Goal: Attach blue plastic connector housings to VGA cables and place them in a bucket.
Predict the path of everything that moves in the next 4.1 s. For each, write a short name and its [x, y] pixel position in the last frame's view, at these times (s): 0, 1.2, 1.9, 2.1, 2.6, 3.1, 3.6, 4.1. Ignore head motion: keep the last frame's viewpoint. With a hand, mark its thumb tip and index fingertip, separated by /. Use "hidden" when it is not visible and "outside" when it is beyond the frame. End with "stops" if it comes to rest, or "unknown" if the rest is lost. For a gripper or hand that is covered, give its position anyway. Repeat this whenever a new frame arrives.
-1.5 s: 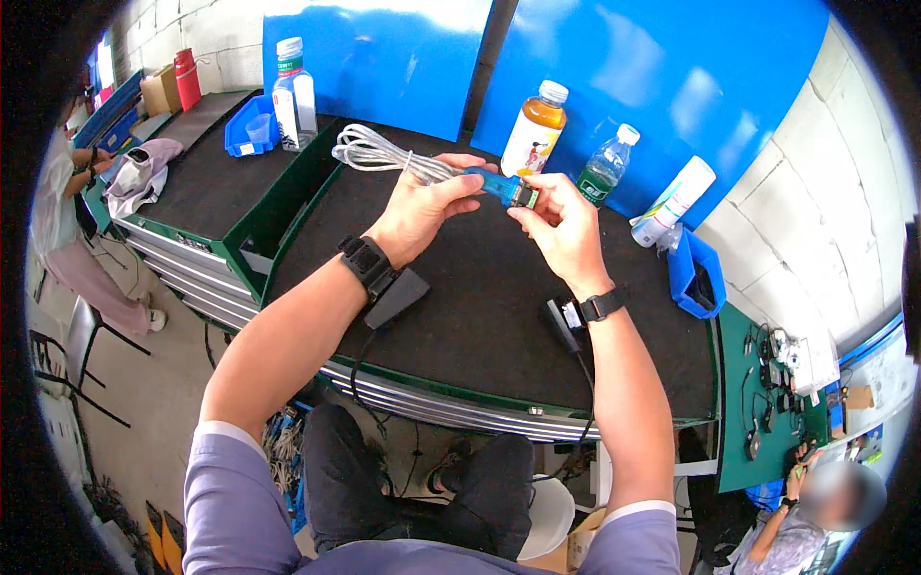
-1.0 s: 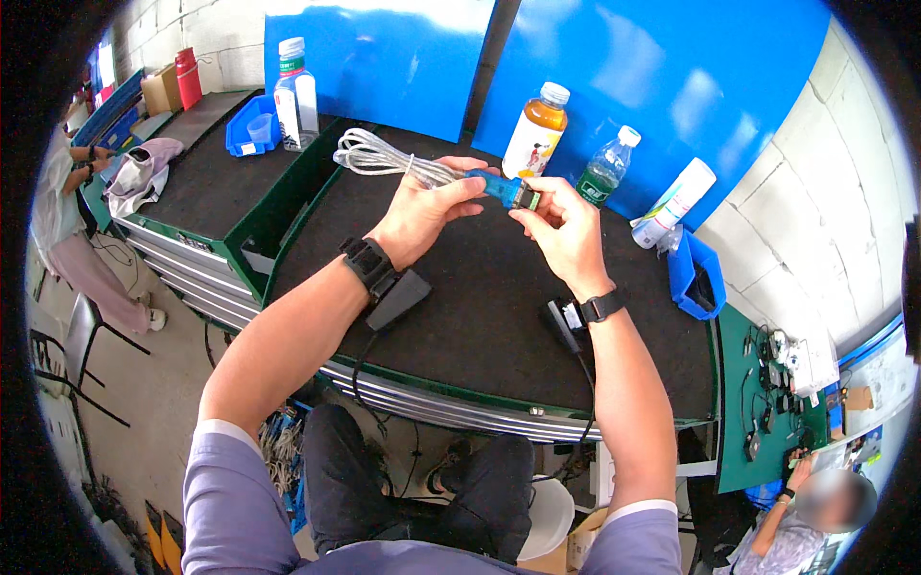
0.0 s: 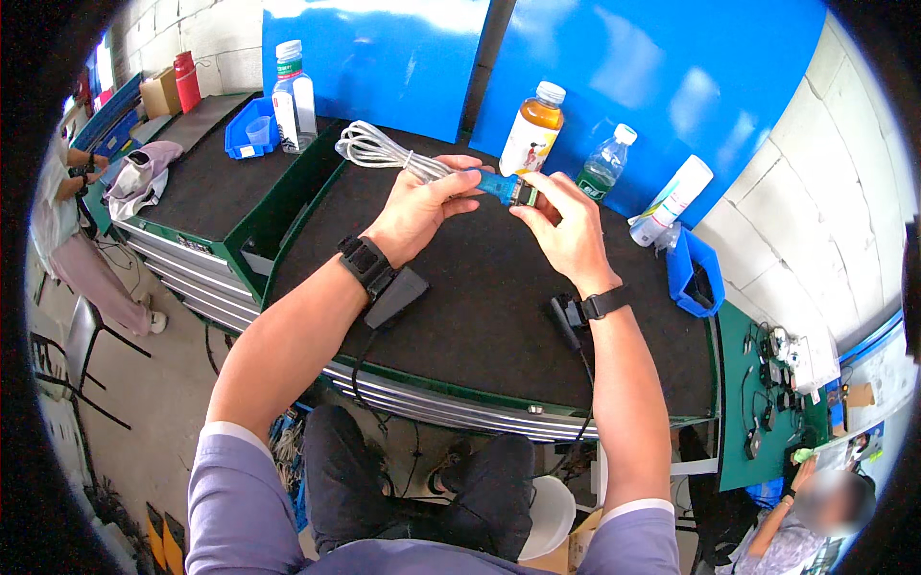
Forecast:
coiled grey cable with blue plug: [412, 161] [386, 158] [410, 155] [414, 154] [413, 154] [411, 158] stops
small green circuit board connector: [525, 194] [569, 172] [565, 174] [558, 175] [531, 190] [529, 184] [520, 194] [522, 193]
left hand: [471, 173]/[477, 163] [442, 153]/[446, 147] [444, 156]/[459, 151] [441, 153]/[461, 152] [436, 154]/[457, 152] [455, 163]/[467, 159] [459, 165]/[466, 159] [461, 167]/[466, 161]
right hand: [517, 212]/[526, 177] [555, 186]/[565, 160] [559, 182]/[564, 154] [553, 187]/[559, 156] [539, 207]/[529, 168] [524, 199]/[530, 167] [512, 208]/[525, 183] [512, 207]/[526, 184]

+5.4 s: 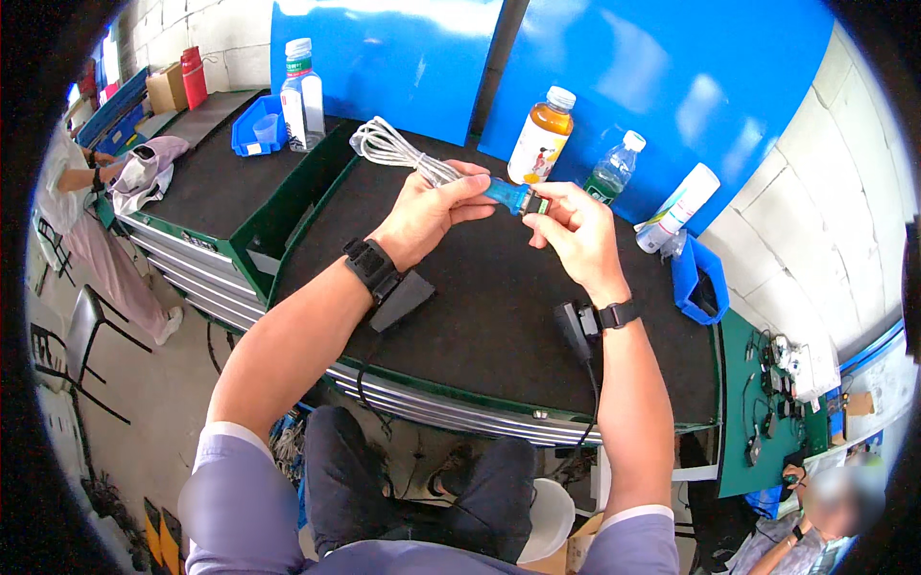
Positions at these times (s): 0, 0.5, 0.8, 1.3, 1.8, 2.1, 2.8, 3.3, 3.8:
coiled grey cable with blue plug: [423, 162] [420, 162] [402, 159] [414, 161] [413, 161] [416, 163] [416, 163] [412, 155] [423, 141]
small green circuit board connector: [537, 206] [537, 198] [566, 184] [541, 189] [534, 196] [534, 196] [537, 201] [528, 204] [510, 216]
left hand: [479, 177]/[482, 171] [477, 173]/[480, 169] [457, 159]/[461, 158] [470, 166]/[475, 160] [473, 170]/[478, 164] [477, 172]/[480, 166] [478, 175]/[483, 168] [477, 167]/[477, 155] [474, 160]/[470, 143]
right hand: [528, 220]/[534, 194] [530, 211]/[534, 188] [561, 196]/[563, 175] [539, 199]/[548, 181] [531, 208]/[540, 192] [530, 208]/[540, 193] [529, 214]/[534, 187] [519, 220]/[531, 187] [500, 236]/[522, 204]

